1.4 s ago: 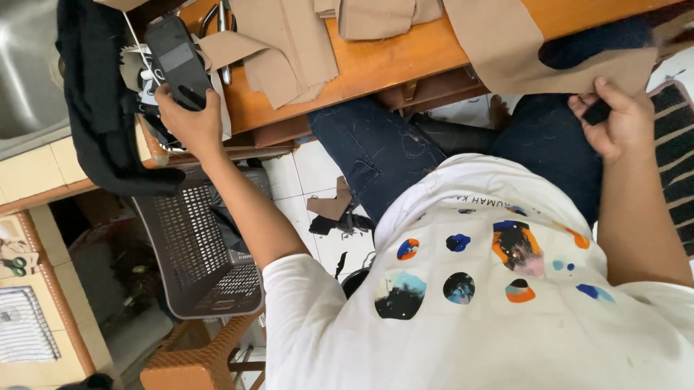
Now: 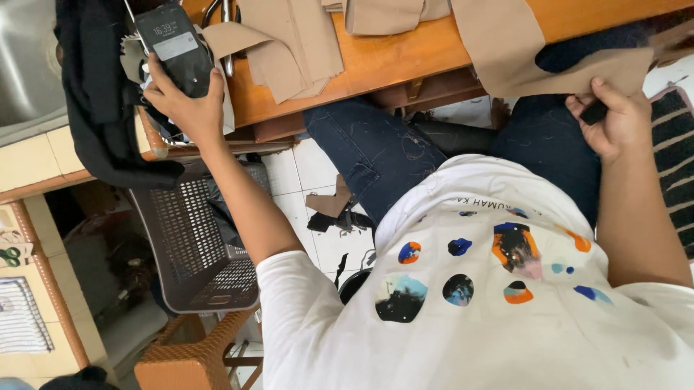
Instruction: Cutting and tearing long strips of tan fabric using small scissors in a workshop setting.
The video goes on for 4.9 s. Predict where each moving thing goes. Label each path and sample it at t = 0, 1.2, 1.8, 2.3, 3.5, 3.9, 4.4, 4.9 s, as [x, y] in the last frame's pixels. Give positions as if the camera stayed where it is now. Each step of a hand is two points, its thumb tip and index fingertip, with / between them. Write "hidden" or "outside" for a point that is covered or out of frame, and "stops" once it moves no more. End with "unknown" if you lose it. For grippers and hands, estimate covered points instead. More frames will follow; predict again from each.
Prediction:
left hand: [213, 70]/[149, 57] [207, 107]/[172, 79] [218, 107]/[198, 93] [223, 105]/[201, 90] [208, 116]/[188, 103] [210, 118]/[198, 102] [208, 119]/[189, 101] [214, 107]/[187, 88]
right hand: [594, 79]/[599, 78] [599, 82]/[608, 92] [601, 82]/[610, 86] [601, 82]/[607, 95] [600, 83]/[608, 86] [600, 83]/[609, 80] [600, 83]/[611, 89] [600, 83]/[609, 83]

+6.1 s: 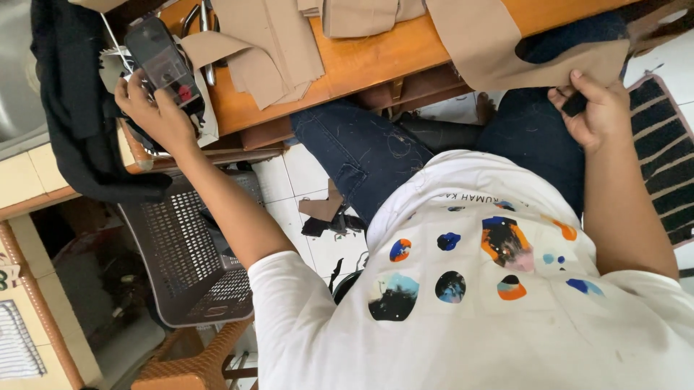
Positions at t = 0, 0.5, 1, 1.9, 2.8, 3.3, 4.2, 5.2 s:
left hand: [155, 90]/[145, 72] [123, 71]/[130, 48] [135, 70]/[142, 52] [148, 118]/[160, 94] [152, 102]/[147, 76] [161, 115]/[154, 100] [163, 99]/[159, 106] [160, 104]/[161, 114]

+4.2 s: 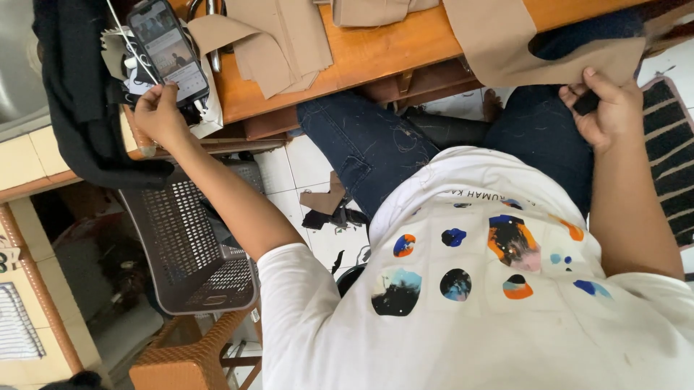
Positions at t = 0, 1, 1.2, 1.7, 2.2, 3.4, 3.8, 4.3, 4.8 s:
left hand: [168, 86]/[163, 93] [165, 90]/[166, 100] [171, 84]/[166, 91] [161, 85]/[164, 100] [176, 107]/[173, 85] [170, 105]/[156, 73] [171, 103]/[149, 66] [171, 104]/[167, 72] [171, 109]/[163, 78]

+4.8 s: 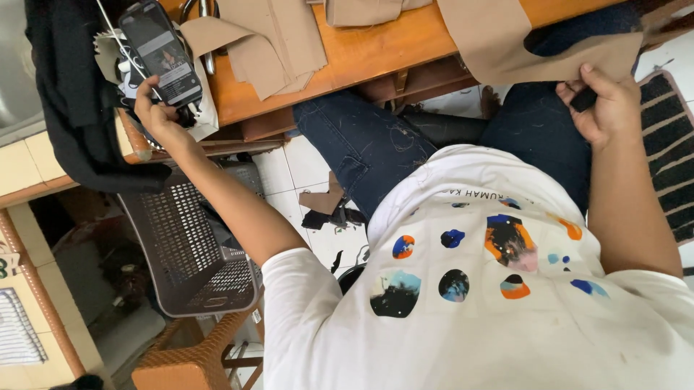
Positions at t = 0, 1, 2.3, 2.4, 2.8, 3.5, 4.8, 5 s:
left hand: [166, 112]/[157, 81] [166, 115]/[157, 93] [167, 107]/[163, 80] [168, 106]/[160, 76] [170, 116]/[164, 91] [166, 108]/[154, 73] [167, 112]/[167, 96] [159, 107]/[155, 79]

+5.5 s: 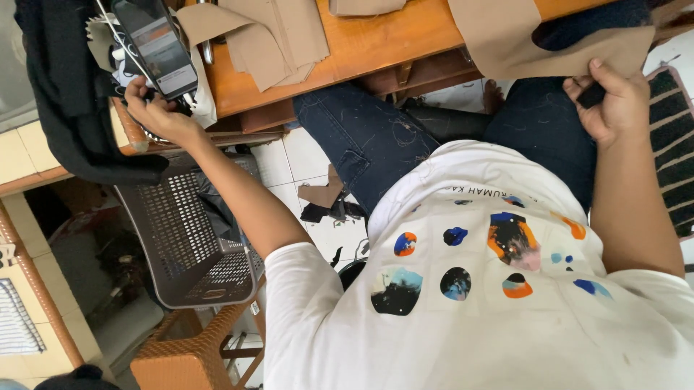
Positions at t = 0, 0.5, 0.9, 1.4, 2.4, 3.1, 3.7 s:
left hand: [157, 100]/[143, 79] [158, 97]/[145, 70] [154, 99]/[162, 75] [147, 93]/[125, 65] [157, 89]/[120, 62] [165, 95]/[126, 65] [169, 93]/[140, 68]

